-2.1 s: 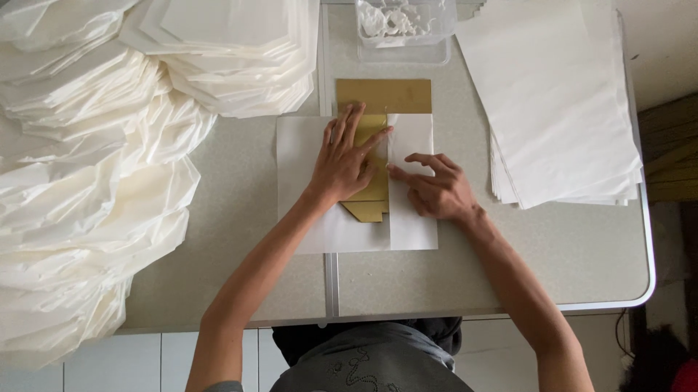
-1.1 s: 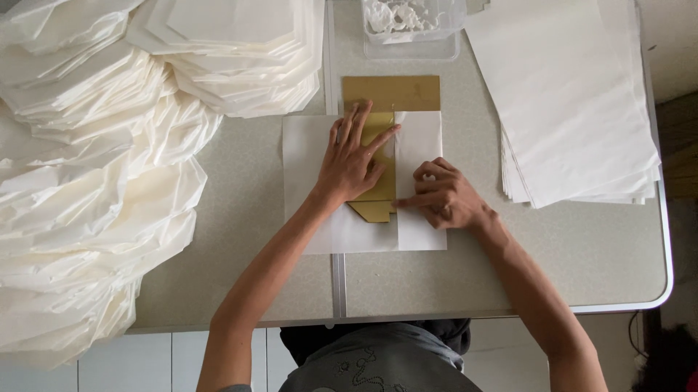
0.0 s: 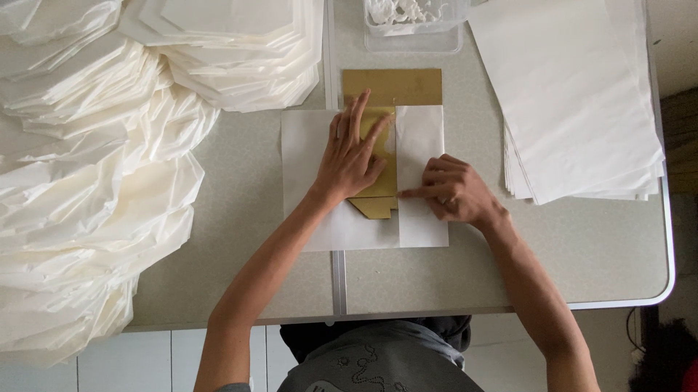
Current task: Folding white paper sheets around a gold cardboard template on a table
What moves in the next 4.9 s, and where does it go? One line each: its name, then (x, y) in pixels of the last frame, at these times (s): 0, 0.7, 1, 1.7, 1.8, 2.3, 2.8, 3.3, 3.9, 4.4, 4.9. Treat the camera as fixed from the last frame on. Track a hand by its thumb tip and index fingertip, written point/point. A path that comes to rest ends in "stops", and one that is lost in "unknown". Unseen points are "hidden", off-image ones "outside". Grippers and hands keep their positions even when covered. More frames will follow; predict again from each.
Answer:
left hand: (378, 157)/(392, 115) (376, 155)/(405, 130) (376, 155)/(403, 133) (380, 153)/(405, 133) (380, 153)/(404, 133) (383, 155)/(406, 131) (381, 154)/(406, 133) (378, 155)/(404, 133) (377, 155)/(404, 133) (377, 154)/(403, 133) (372, 151)/(393, 129)
right hand: (426, 191)/(403, 198) (379, 52)/(388, 2) (376, 41)/(381, 4) (411, 184)/(410, 173) (415, 194)/(406, 185) (423, 196)/(403, 199) (432, 207)/(403, 185) (438, 207)/(416, 181) (429, 251)/(392, 252) (411, 230)/(394, 227) (430, 160)/(421, 113)

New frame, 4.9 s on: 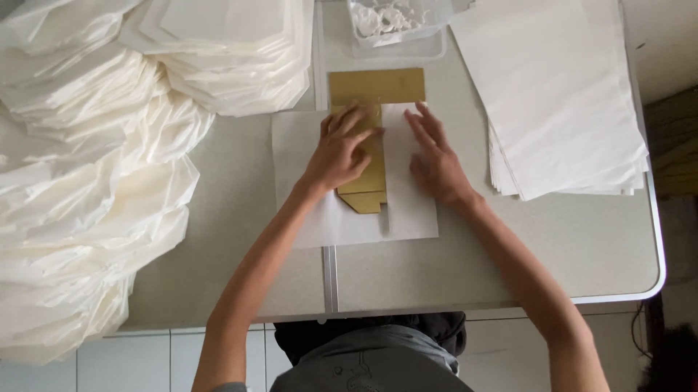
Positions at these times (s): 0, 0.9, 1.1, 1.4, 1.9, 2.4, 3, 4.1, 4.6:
white paper sheet: (360, 175) (360, 177) (360, 177) (379, 177) (382, 172) (382, 172) (387, 175) stops
left hand: (362, 153)/(382, 131) (301, 148)/(303, 129) (304, 138)/(307, 96) (341, 120)/(344, 74) (374, 123)/(363, 61) (393, 122)/(370, 63) (369, 120)/(362, 116) (376, 106)/(364, 117) (339, 115)/(330, 125)
right hand: (418, 160)/(406, 114) (417, 161)/(397, 127) (417, 160)/(396, 126) (414, 162)/(403, 120) (411, 165)/(430, 104) (411, 163)/(430, 102) (416, 157)/(430, 103) (410, 160)/(413, 120) (409, 164)/(413, 122)

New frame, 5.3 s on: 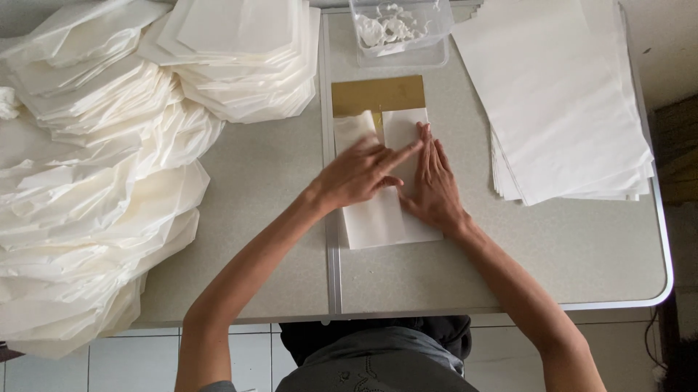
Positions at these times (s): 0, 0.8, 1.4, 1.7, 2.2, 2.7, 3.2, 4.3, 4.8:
white paper sheet: (387, 179) (365, 184) (363, 181) (362, 179) (362, 178) (361, 177) (361, 176) (361, 178) (383, 177)
left hand: (405, 185)/(419, 144) (350, 200)/(338, 148) (350, 200)/(340, 150) (351, 198)/(339, 148) (370, 211)/(373, 167) (401, 212)/(410, 190) (402, 211)/(407, 190) (307, 169)/(291, 151) (376, 164)/(365, 169)
right hand: (393, 189)/(420, 132) (392, 186)/(411, 136) (395, 181)/(401, 140) (390, 182)/(402, 139) (387, 184)/(401, 141) (416, 205)/(457, 140) (432, 251)/(473, 171) (397, 175)/(426, 117) (397, 173)/(427, 117)

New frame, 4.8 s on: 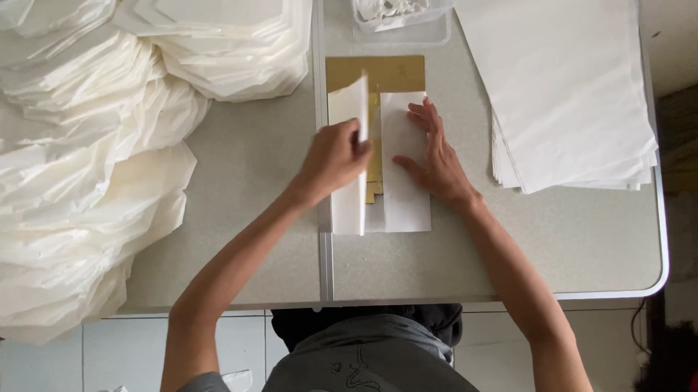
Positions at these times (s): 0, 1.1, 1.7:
left hand: (372, 149)/(360, 154) (394, 232)/(389, 166) (368, 108)/(369, 92)
right hand: (393, 158)/(427, 100) (393, 160)/(433, 100) (392, 156)/(438, 90)

